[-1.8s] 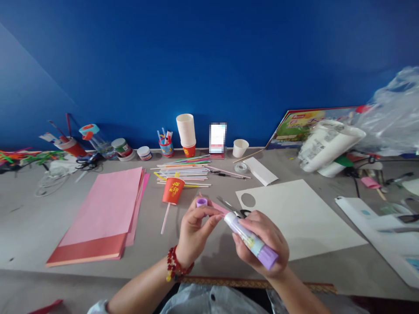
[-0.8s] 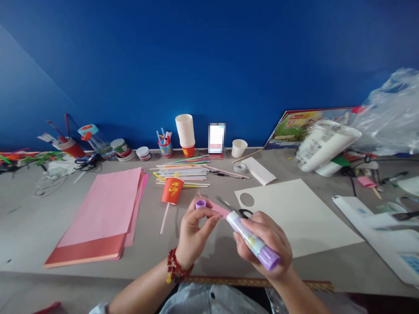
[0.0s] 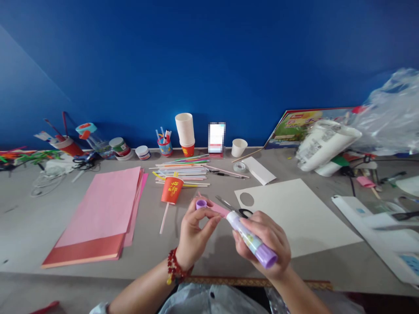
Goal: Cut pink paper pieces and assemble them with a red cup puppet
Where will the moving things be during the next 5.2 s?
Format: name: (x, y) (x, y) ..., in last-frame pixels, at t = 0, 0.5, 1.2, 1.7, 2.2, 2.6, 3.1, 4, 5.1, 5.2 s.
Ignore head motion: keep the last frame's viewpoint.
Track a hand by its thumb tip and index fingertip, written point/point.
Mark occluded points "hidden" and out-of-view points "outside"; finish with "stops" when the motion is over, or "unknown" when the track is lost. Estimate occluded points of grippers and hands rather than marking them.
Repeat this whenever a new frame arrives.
purple and white glue stick: (251, 238) (252, 232) (253, 242) (247, 243) (264, 217) (243, 220) (240, 220) (227, 178) stops
purple glue stick cap: (201, 205) (201, 207) (203, 206) (204, 208) (213, 215) (221, 226) (223, 226) (225, 185) stops
small pink paper circle: hidden hidden hidden hidden (235, 237) (240, 255) (241, 261) (193, 221) hidden hidden
left hand: (219, 216)/(221, 219) (219, 218)/(221, 221) (221, 219)/(222, 222) (222, 221)/(224, 223) (230, 237)/(233, 238) (235, 255)/(240, 258) (239, 263)/(241, 261) (188, 223)/(195, 221) (193, 238)/(198, 231) (193, 238)/(198, 231)
right hand: (237, 226)/(240, 221) (238, 223)/(240, 218) (239, 231)/(242, 226) (233, 232)/(235, 227) (250, 215)/(250, 213) (235, 222)/(235, 220) (235, 220)/(235, 220) (229, 183)/(236, 174) (191, 213)/(193, 214) (191, 213)/(192, 214)

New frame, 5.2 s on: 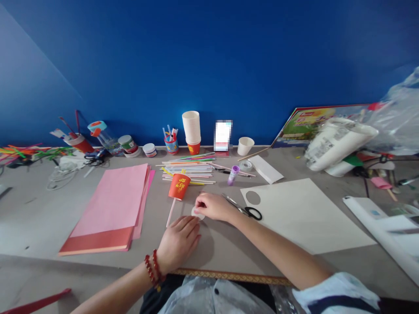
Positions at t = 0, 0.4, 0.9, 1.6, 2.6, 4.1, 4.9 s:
left hand: (200, 233)/(204, 226) (199, 233)/(203, 227) (197, 235)/(203, 228) (197, 235)/(202, 226) (200, 235)/(201, 224) (203, 236)/(204, 219) (200, 219)/(206, 200)
right hand: (197, 210)/(198, 211) (197, 209)/(198, 210) (197, 209)/(198, 210) (197, 209)/(197, 209) (202, 213)/(196, 213) (211, 216)/(201, 212) (218, 205)/(215, 207)

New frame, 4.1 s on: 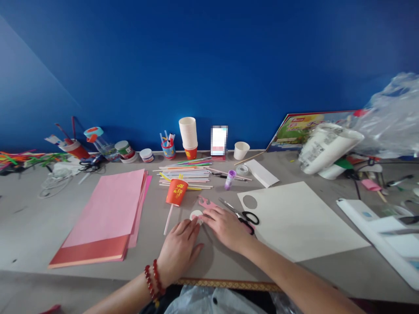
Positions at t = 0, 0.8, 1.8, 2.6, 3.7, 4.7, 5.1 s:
pink paper strip with cutouts: (208, 204) (208, 204) (208, 204) (208, 204) (208, 204) (208, 204) (223, 219)
black-handled scissors: (239, 215) (239, 215) (239, 215) (239, 215) (239, 215) (240, 221) (240, 225)
left hand: (200, 243)/(202, 225) (197, 225)/(203, 206) (199, 228)/(207, 205) (204, 224)/(209, 204) (199, 221)/(204, 201) (220, 247)/(223, 224) (228, 245)/(224, 216)
right hand: (208, 222)/(199, 218) (215, 210)/(212, 212) (211, 227)/(207, 217) (213, 225)/(209, 213) (214, 224)/(210, 216) (237, 216)/(238, 215) (242, 213)/(242, 215)

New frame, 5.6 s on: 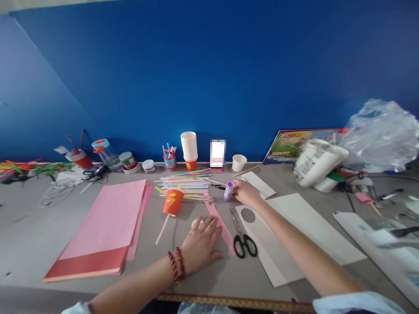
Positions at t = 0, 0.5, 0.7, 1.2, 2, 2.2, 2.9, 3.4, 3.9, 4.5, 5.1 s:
black and white pen: (223, 188) (233, 182) (245, 180) (272, 197) (282, 203) (280, 203) (274, 205) (253, 216) (253, 219) (247, 220) (196, 234)
light pink paper sheet: (108, 218) (108, 218) (108, 218) (105, 215) (102, 212) (98, 216) (100, 218) (103, 216) (110, 203) (99, 221) (96, 221)
stack of red and multicolored paper: (89, 263) (89, 263) (89, 263) (89, 263) (89, 263) (89, 263) (128, 205) (66, 269) (66, 269) (133, 216) (125, 203)
left hand: (225, 257)/(223, 228) (228, 271)/(230, 244) (224, 269)/(231, 254) (138, 220)/(132, 209) (117, 219)/(119, 222) (116, 222)/(118, 216) (123, 224)/(124, 223) (121, 224)/(122, 227) (111, 222)/(116, 211) (128, 232)/(127, 226) (115, 230)/(118, 228)
right hand: (234, 191)/(231, 190) (236, 185)/(236, 185) (246, 182)/(241, 178) (267, 197)/(267, 193) (276, 198)/(267, 194) (274, 197)/(266, 195) (270, 202)/(263, 200) (250, 218)/(241, 213) (252, 222)/(240, 215) (245, 224)/(234, 219) (191, 243)/(182, 245)

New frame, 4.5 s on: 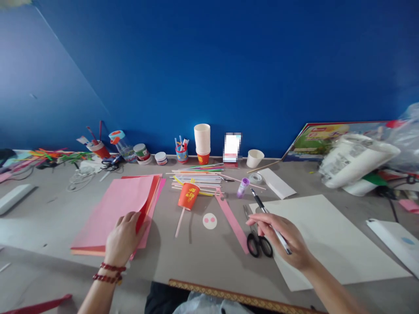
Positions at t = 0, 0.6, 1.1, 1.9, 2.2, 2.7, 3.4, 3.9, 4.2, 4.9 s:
black and white pen: (270, 222) (212, 230) (140, 204) (151, 204) (152, 202) (151, 202) (151, 201) (154, 197) stops
light pink paper sheet: (117, 208) (114, 208) (111, 207) (114, 201) (115, 202) (118, 202) (116, 200) (119, 199) (114, 199) (113, 199)
stack of red and multicolored paper: (147, 205) (139, 192) (133, 194) (129, 196) (132, 196) (139, 195) (134, 196) (140, 197) (138, 201) (134, 190)
peach-orange paper sheet: hidden hidden hidden (140, 205) (141, 206) (140, 219) (140, 209) (141, 217) (144, 229) (143, 211)
left hand: (142, 220)/(141, 214) (131, 217)/(133, 216) (126, 220)/(128, 214) (130, 218)/(130, 212) (126, 218)/(126, 216) (128, 217)/(125, 219) (124, 217)/(125, 214) (129, 218)/(127, 219) (120, 219)/(123, 210) (127, 217)/(128, 217)
right hand: (264, 224)/(251, 218) (205, 238)/(196, 239) (126, 212)/(131, 200) (145, 207)/(141, 197) (147, 206)/(145, 198) (147, 206)/(147, 196) (147, 204)/(146, 195) (148, 204)/(151, 195) stops

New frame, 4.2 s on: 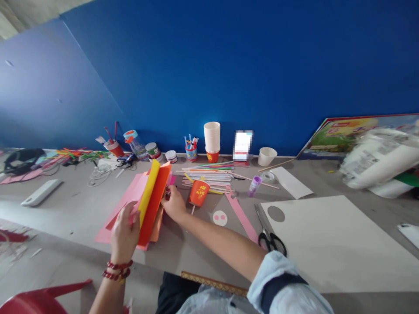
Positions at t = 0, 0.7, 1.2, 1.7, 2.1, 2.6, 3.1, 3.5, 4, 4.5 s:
black and white pen: (166, 195) (166, 195) (166, 193) (163, 189) (165, 184) (190, 154) (217, 171) (226, 182) (254, 197) (322, 219)
light pink paper sheet: (134, 192) (134, 192) (131, 192) (130, 197) (129, 201) (128, 207) stops
stack of red and multicolored paper: (152, 196) (148, 186) (143, 185) (130, 183) (129, 184) (158, 203) (108, 218) stops
peach-orange paper sheet: (158, 223) (157, 206) (154, 205) (148, 206) (148, 204) (166, 153) (176, 182) (174, 178) (191, 186) (244, 197)
left hand: (136, 212)/(139, 204) (143, 211)/(143, 211) (138, 209)/(137, 210) (125, 206)/(123, 207) (123, 207)/(123, 205) (156, 213)/(155, 214) (149, 204)/(152, 197) (153, 202)/(153, 198) (159, 211)/(161, 205) (204, 220)/(206, 223)
right hand: (164, 198)/(164, 192) (164, 199)/(164, 191) (162, 195)/(164, 192) (161, 192)/(162, 189) (160, 186)/(161, 186) (180, 152)/(183, 159) (202, 166)/(209, 174) (211, 184)/(219, 188) (242, 191)/(241, 201) (297, 213)/(297, 208)

